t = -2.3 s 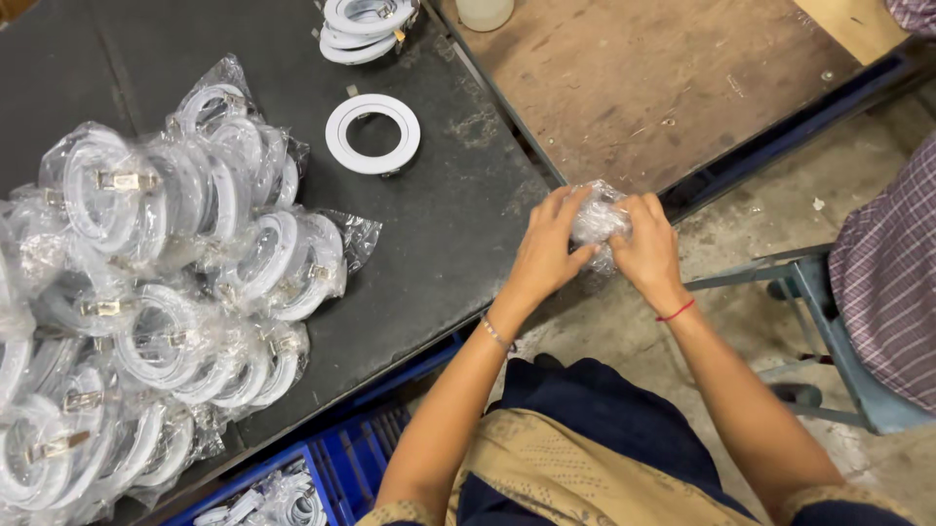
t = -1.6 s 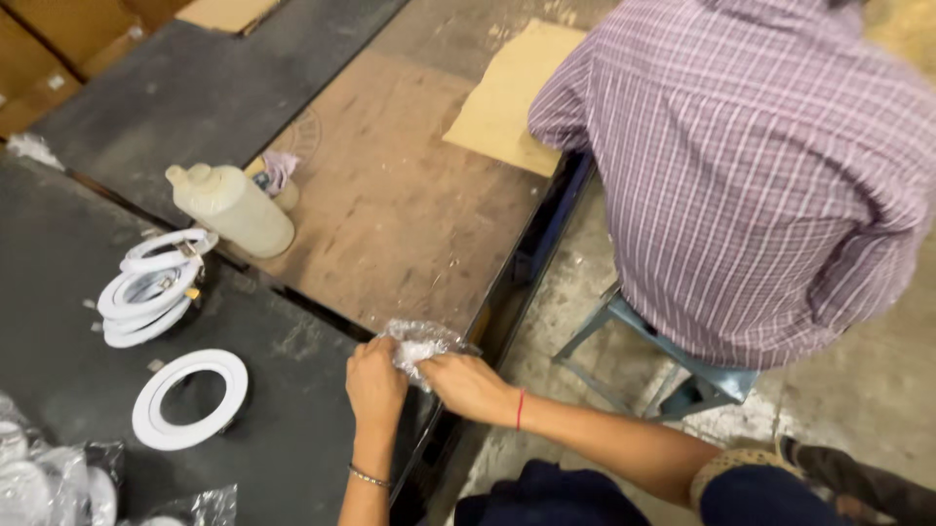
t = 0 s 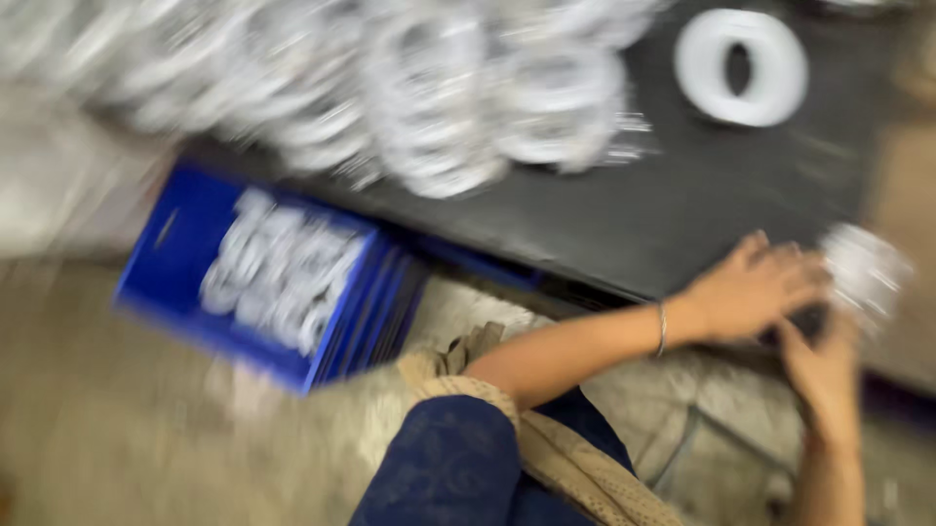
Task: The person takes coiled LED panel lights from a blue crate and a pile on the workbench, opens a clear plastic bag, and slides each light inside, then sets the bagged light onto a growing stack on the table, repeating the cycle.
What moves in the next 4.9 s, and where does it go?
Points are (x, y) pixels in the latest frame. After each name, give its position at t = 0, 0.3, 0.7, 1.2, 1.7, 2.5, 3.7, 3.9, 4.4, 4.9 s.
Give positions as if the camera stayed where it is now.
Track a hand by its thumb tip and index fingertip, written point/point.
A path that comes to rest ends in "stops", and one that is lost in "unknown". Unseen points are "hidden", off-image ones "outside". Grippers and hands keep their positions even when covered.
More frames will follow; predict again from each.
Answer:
clear plastic bag: hidden hidden (287, 317) (287, 317) (277, 316) (345, 368) (745, 240) (727, 251) (725, 203) (684, 204)
left hand: (756, 316)/(820, 276) (388, 335)/(386, 312) (264, 478)/(245, 466) outside (320, 492)/(309, 492) (282, 390)/(273, 384) (667, 228)/(644, 159) (655, 187)/(658, 196) (650, 129)/(647, 132) (599, 182)/(579, 184)
right hand: (778, 318)/(826, 290) (530, 224)/(538, 199) (334, 270)/(325, 260) (312, 301)/(304, 297) (275, 314)/(283, 311) (413, 369)/(408, 362) (784, 299)/(804, 204) (770, 306)/(784, 211) (773, 266)/(797, 178) (774, 237)/(755, 203)

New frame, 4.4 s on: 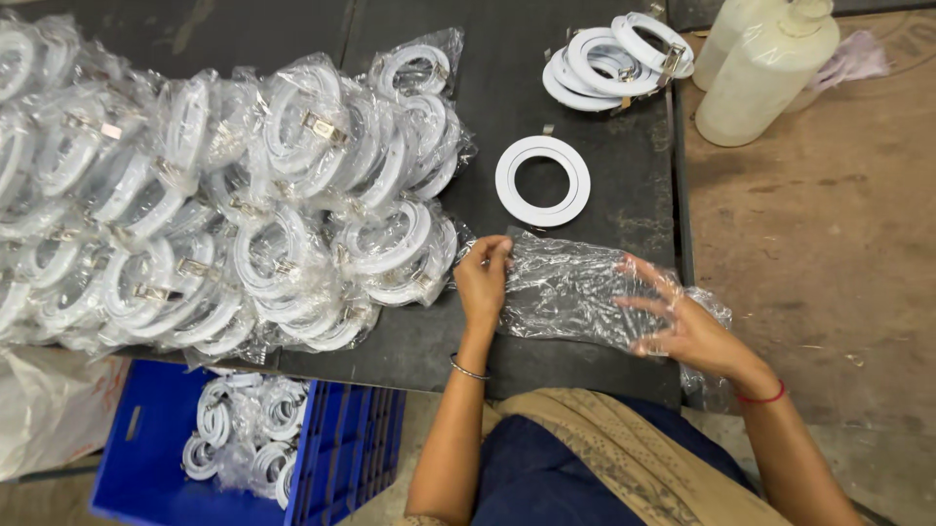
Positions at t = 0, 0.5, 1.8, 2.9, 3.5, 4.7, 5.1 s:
white ring panel light: (543, 181) (543, 181) (671, 303) (651, 278) (615, 274) (578, 258) (584, 252)
clear plastic bag: (582, 292) (552, 300) (531, 278) (577, 203) (555, 270) (581, 260) (588, 248)
left hand: (504, 241)/(506, 241) (478, 296)/(465, 301) (605, 262)/(595, 239) (611, 285)/(623, 250) (642, 294)/(656, 279) (595, 341)/(606, 264) (592, 288)/(623, 269)
right hand: (637, 342)/(629, 258) (634, 312)/(613, 282) (736, 286)/(697, 289) (705, 283)/(674, 273) (672, 279)/(653, 273) (666, 321)/(659, 288) (726, 294)/(712, 280)

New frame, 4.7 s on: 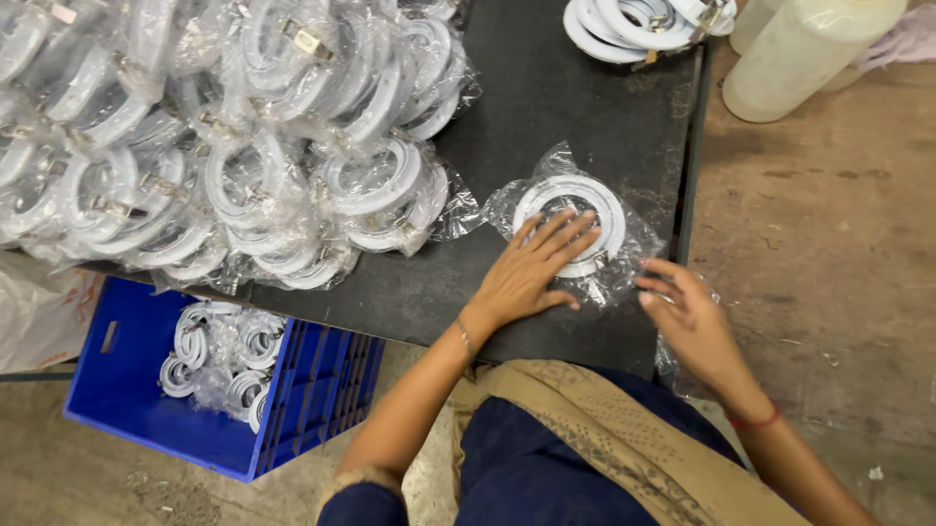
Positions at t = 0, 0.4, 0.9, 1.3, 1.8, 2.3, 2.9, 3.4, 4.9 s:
white ring panel light: (569, 225) (572, 221) (603, 313) (605, 315) (627, 312) (623, 316) (621, 317) (629, 325) (634, 349)
clear plastic bag: (570, 228) (578, 217) (600, 301) (605, 301) (630, 303) (630, 300) (628, 302) (632, 311) (637, 338)
left hand: (573, 312)/(595, 236) (577, 259)/(613, 243) (581, 256)/(583, 247) (582, 238)/(594, 245) (621, 330)/(624, 241) (627, 298)/(629, 257) (623, 256)/(611, 256) (643, 262)/(618, 263) (632, 329)/(638, 316)
right hand: (647, 301)/(646, 267) (712, 282)/(701, 265) (652, 279)/(634, 260) (657, 294)/(630, 257) (688, 304)/(684, 293) (694, 288)/(676, 262) (712, 278)/(700, 260) (653, 309)/(648, 250) (643, 305)/(650, 286)

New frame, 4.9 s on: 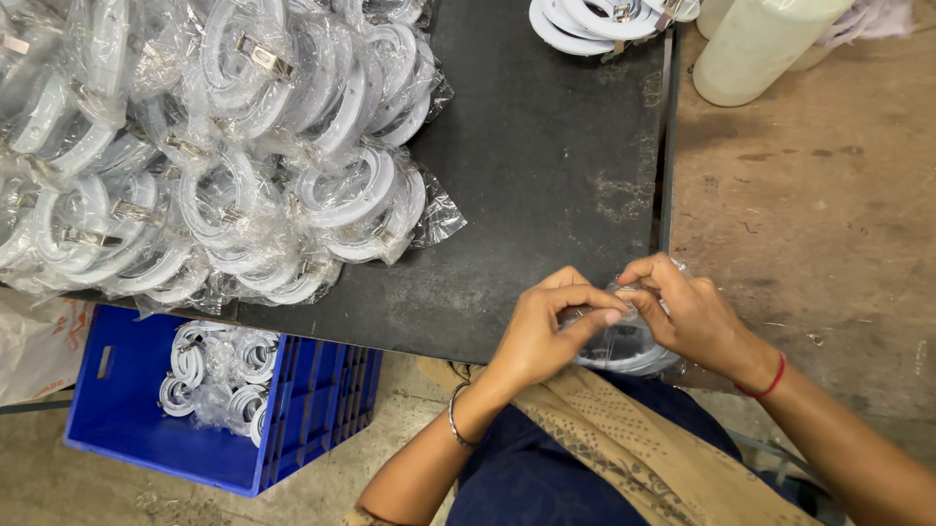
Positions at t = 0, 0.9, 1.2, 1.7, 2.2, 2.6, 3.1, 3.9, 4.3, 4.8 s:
white ring panel light: (626, 336) (628, 337) (623, 329) (626, 313) (599, 296) (314, 48) (236, 30) (212, 34) stops
clear plastic bag: (626, 326) (630, 326) (626, 323) (627, 309) (603, 296) (315, 45) (236, 30) (212, 34) stops
white ring panel light: (673, 6) (673, 6) (673, 6) (673, 6) (673, 6) (673, 6) (673, 6) outside outside (592, 184)
left hand: (615, 319)/(620, 305) (617, 292)/(616, 269) (615, 284)/(614, 264) (615, 277)/(622, 268) (585, 320)/(582, 277) (290, 135)/(262, 80) (225, 101)/(227, 34) (276, 296)/(264, 285) (346, 266)/(350, 248) (394, 252)/(405, 240)
right hand: (626, 294)/(631, 274) (636, 304)/(633, 272) (652, 275)/(644, 253) (660, 264)/(652, 253) (624, 271)/(620, 258) (522, 230)/(521, 187) (420, 302)/(417, 277) outside outside (564, 207)/(578, 188)

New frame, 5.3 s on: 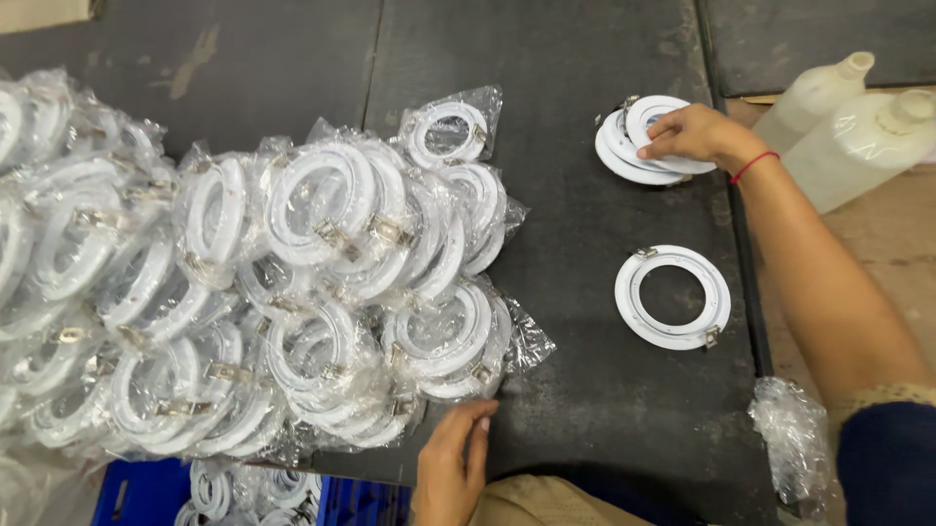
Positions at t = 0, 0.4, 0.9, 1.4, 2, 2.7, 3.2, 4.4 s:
white ring panel light: (670, 133) (710, 113) (568, 260) (559, 262) stops
white ring panel light: (648, 143) (648, 143) (648, 143) (659, 137) (558, 128) hidden hidden hidden
white ring panel light: (636, 153) (636, 153) (636, 153) (642, 149) (551, 156) stops
clear plastic bag: hidden hidden hidden hidden hidden hidden outside (233, 504)
left hand: (482, 420)/(490, 404) (486, 418)/(492, 402) (498, 422)/(505, 405) (493, 427)/(499, 412) (480, 430)/(484, 414) (524, 472)/(519, 453) outside outside
right hand: (637, 157)/(653, 146) (647, 147)/(682, 139) (561, 319)/(564, 288) (620, 184)/(641, 143) (551, 181)/(555, 148) unknown

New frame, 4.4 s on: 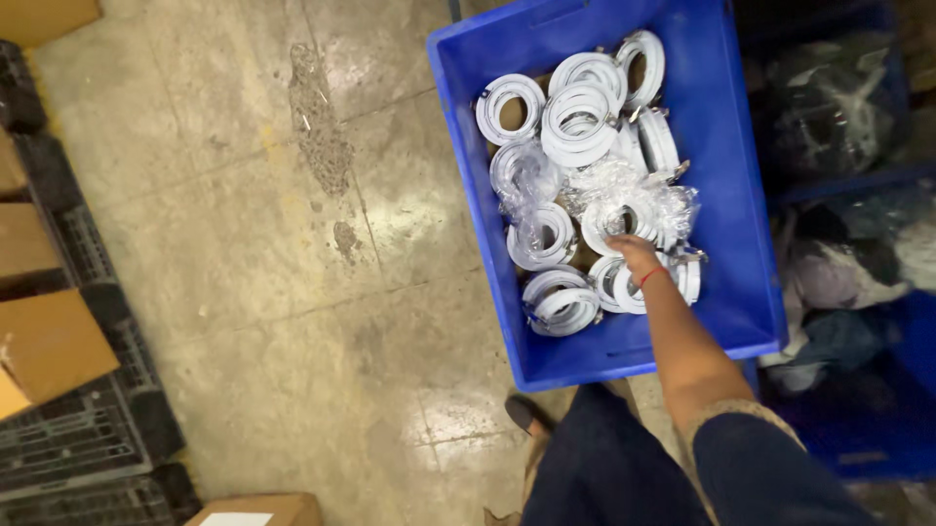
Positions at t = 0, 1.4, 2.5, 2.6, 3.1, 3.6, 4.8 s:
clear plastic bag: (622, 209) outside outside outside outside outside outside
left hand: (488, 512)/(480, 479) outside outside outside outside outside outside
right hand: (592, 230)/(593, 227) outside outside outside outside outside outside

